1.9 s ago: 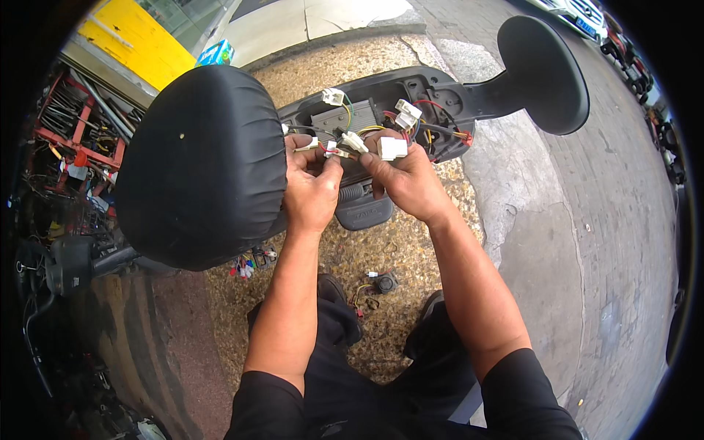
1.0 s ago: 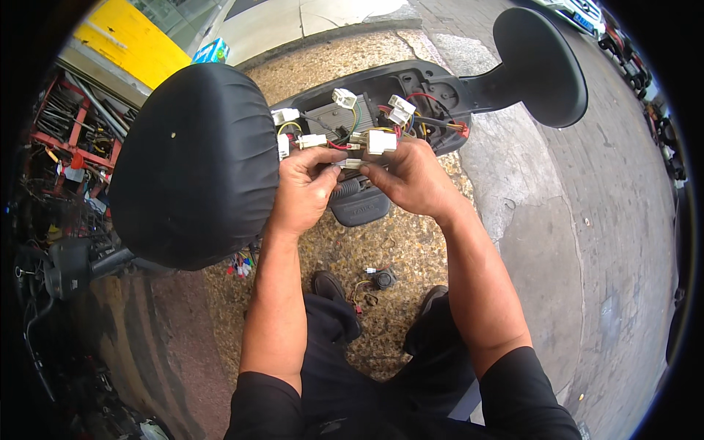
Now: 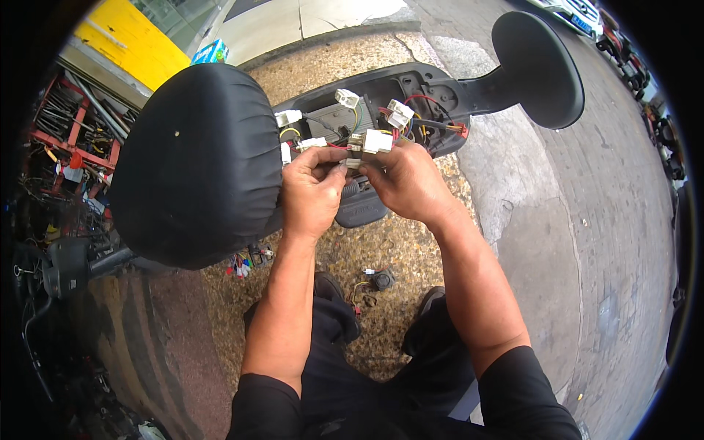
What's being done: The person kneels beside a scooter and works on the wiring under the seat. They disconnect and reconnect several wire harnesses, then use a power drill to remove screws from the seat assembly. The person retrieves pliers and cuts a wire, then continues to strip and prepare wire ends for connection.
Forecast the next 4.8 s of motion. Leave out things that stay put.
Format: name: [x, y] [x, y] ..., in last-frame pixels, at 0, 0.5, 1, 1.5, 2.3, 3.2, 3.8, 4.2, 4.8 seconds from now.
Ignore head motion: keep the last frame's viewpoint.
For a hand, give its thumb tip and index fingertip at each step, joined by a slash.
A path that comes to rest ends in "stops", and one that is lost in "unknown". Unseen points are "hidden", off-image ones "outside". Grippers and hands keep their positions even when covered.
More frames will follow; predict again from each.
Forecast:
small white harness connector with red wire: [351, 164] [348, 164] [353, 185] [353, 185] hidden hidden hidden hidden hidden
left hand: [344, 164]/[346, 154] [339, 175]/[337, 164] [366, 242]/[361, 223] [391, 262]/[393, 238] outside/[294, 434] outside [82, 401]/[81, 396] [65, 349]/[66, 344] [60, 296]/[62, 294]
right hand: [366, 170]/[363, 162] [389, 150]/[386, 143] [352, 236]/[358, 248] [366, 210]/[370, 242] [305, 425]/[313, 419] outside [77, 376]/[81, 377] [35, 243]/[37, 240] [38, 154]/[40, 151]

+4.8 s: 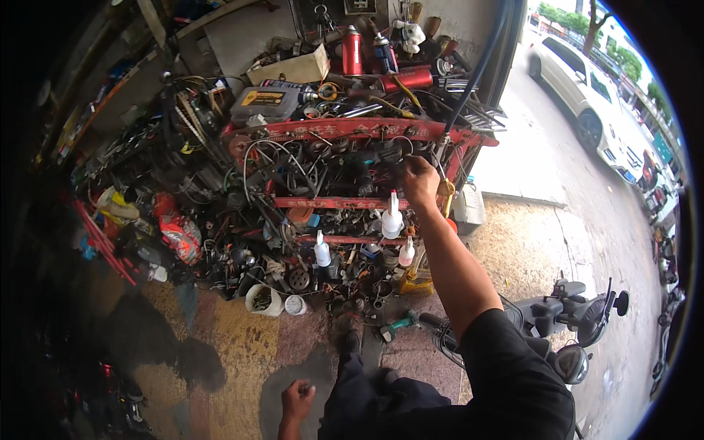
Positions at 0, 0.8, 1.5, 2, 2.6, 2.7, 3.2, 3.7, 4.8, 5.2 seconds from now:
teal cordless drill: hidden hidden [423, 300] outside outside outside [618, 404] [621, 345] [604, 315] [602, 315]
left hand: [314, 388]/[306, 382] [286, 359]/[281, 357] [351, 330]/[352, 327] [445, 387]/[444, 382] [452, 414]/[447, 413] [451, 422]/[447, 422] outside [533, 390]/[529, 392] [563, 398]/[558, 400] [586, 372]/[582, 373]
right hand: [406, 163]/[406, 160] [359, 182]/[365, 175] [407, 339]/[428, 328] outside outside outside [611, 408]/[612, 404] [616, 350]/[615, 349] [603, 320]/[601, 315] [601, 318]/[599, 317]

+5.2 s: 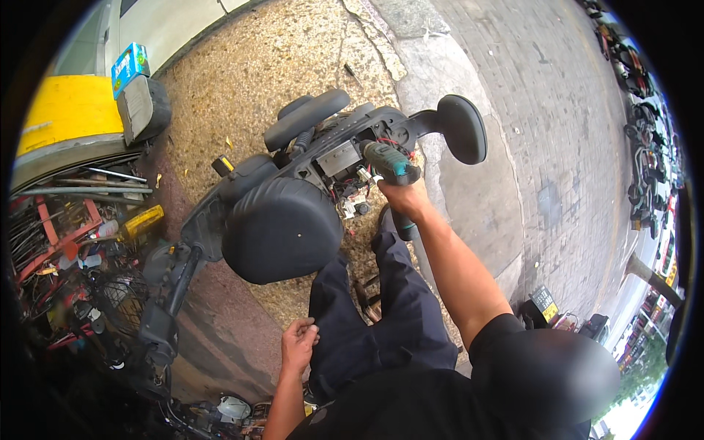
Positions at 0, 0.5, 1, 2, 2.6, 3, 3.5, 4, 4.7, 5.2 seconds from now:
silver finned controller with wires: [338, 159] [341, 155] [343, 158] [433, 197] [353, 231] [339, 210] [333, 215] [329, 214] [321, 223] [344, 231]
teal cordless drill: [391, 165] [392, 168] [394, 177] [506, 287] [407, 246] [401, 192] [413, 182] [403, 187] [405, 193] [405, 193]
black controller with green label and colorful wires: [245, 234] [245, 234] [245, 234] [245, 234] [245, 234] [245, 234] [245, 234] [245, 234] [245, 234] [277, 231]
left hand: [313, 325]/[314, 321] [343, 155]/[344, 155] [331, 148]/[337, 148] [446, 203]/[426, 194] [351, 221]/[352, 221] [333, 202]/[332, 203] [316, 195]/[321, 194] [311, 199]/[321, 194] [306, 214]/[310, 208] [251, 220]/[250, 220]
right hand: [377, 179]/[386, 168] [384, 185]/[391, 174] [388, 195]/[397, 185] [484, 300]/[484, 286] [404, 260]/[406, 251] [399, 207]/[396, 199] [409, 191]/[410, 192] [401, 195]/[405, 193] [349, 236]/[351, 231] [347, 229]/[353, 225]

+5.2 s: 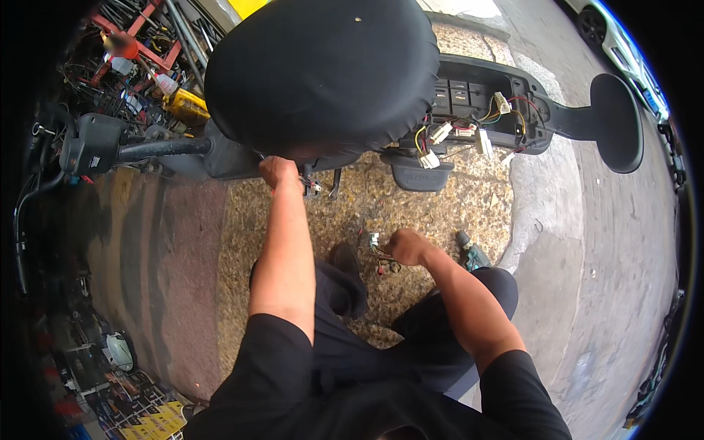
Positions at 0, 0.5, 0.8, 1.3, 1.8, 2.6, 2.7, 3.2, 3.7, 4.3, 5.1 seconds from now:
silver finned controller with wires: [380, 247] [387, 254] [386, 255] [386, 269] [404, 263] [437, 252] [438, 251] [448, 231] [439, 220] [452, 237] [411, 239]
black controller with green label and colorful wires: [303, 179] [292, 187] [304, 186] [342, 184] [576, 221] [417, 224] [376, 212] [294, 232] [305, 243] [324, 237] [359, 226]
left hand: [286, 144]/[283, 152] [284, 154]/[279, 154] [274, 146]/[273, 146] [292, 202]/[300, 201] [475, 254]/[491, 227] [392, 229]/[399, 229] [357, 211]/[361, 217] [282, 221]/[285, 225] [294, 246]/[294, 244] [387, 225]/[400, 207] [417, 212]/[406, 221]
right hand: [387, 247]/[395, 251] [395, 267]/[400, 267] [401, 273]/[400, 272] [401, 265]/[403, 260] [401, 258]/[402, 251] [452, 236]/[455, 241] [458, 231]/[459, 236] [481, 215]/[475, 226] [486, 211]/[480, 230] [513, 215]/[498, 232] [448, 217]/[450, 198]

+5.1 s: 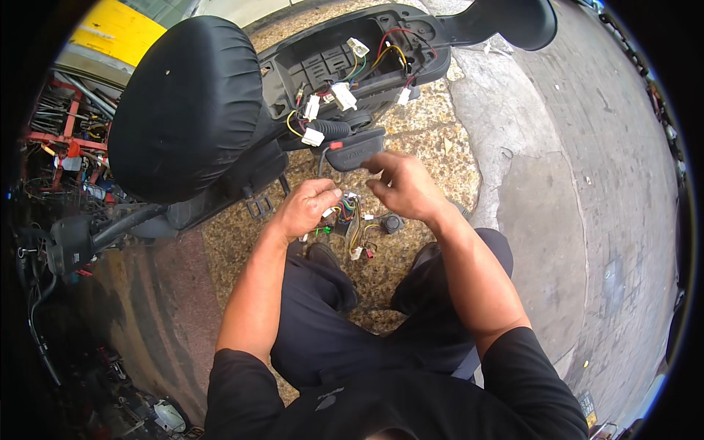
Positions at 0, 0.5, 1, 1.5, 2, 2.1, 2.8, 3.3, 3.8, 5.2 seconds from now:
silver finned controller with wires: [345, 220] [377, 219] [379, 214] [376, 228] [355, 228] [357, 224] [360, 227] [376, 206] [334, 215] [136, 437]
left hand: [339, 192]/[335, 204] [321, 212]/[320, 198] [375, 198]/[379, 185] [364, 200]/[378, 194] [356, 208]/[362, 202] [355, 206]/[360, 193] [363, 189]/[370, 189] [368, 198]/[368, 212] [313, 225]/[327, 231] [132, 438]/[134, 437]
right hand: [374, 184]/[369, 164] [363, 189]/[370, 191] [366, 175]/[362, 173] [375, 159]/[371, 165] [374, 167]/[365, 166] [373, 168]/[364, 167] [365, 172]/[367, 182] [389, 154]/[400, 162] [356, 194]/[357, 188] unknown

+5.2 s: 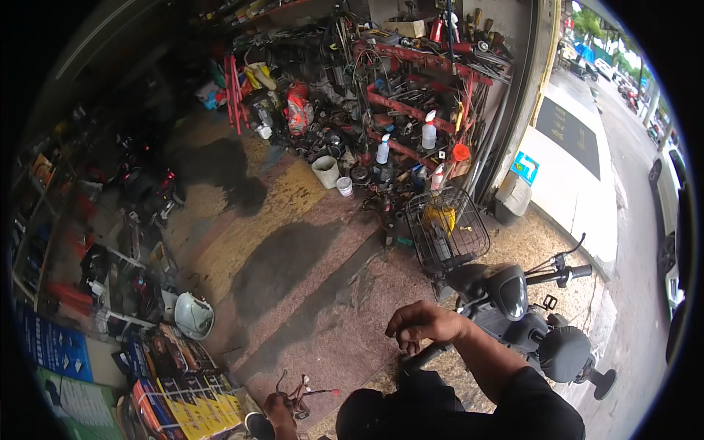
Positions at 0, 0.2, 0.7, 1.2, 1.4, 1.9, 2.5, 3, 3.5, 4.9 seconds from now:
silver finned controller with wires: [297, 404] [274, 364] [252, 267] [285, 171] [306, 145] [311, 117] [315, 105] [321, 109] [322, 111] [350, 85]
left hand: [281, 397]/[287, 398] [257, 351]/[261, 353] [244, 255]/[244, 258] [281, 170]/[287, 171] [304, 146]/[308, 148] [309, 114]/[312, 115] [304, 101]/[308, 101] [311, 104]/[313, 104] [311, 104]/[312, 105] [350, 85]/[353, 85]
right hand: [407, 344]/[393, 342] [367, 295]/[363, 294] [363, 244]/[365, 250] [295, 151]/[295, 158] [308, 123]/[309, 127] [344, 97]/[346, 100] [372, 81]/[370, 83] [366, 84]/[367, 86] [371, 87]/[369, 90] [362, 80]/[361, 82]

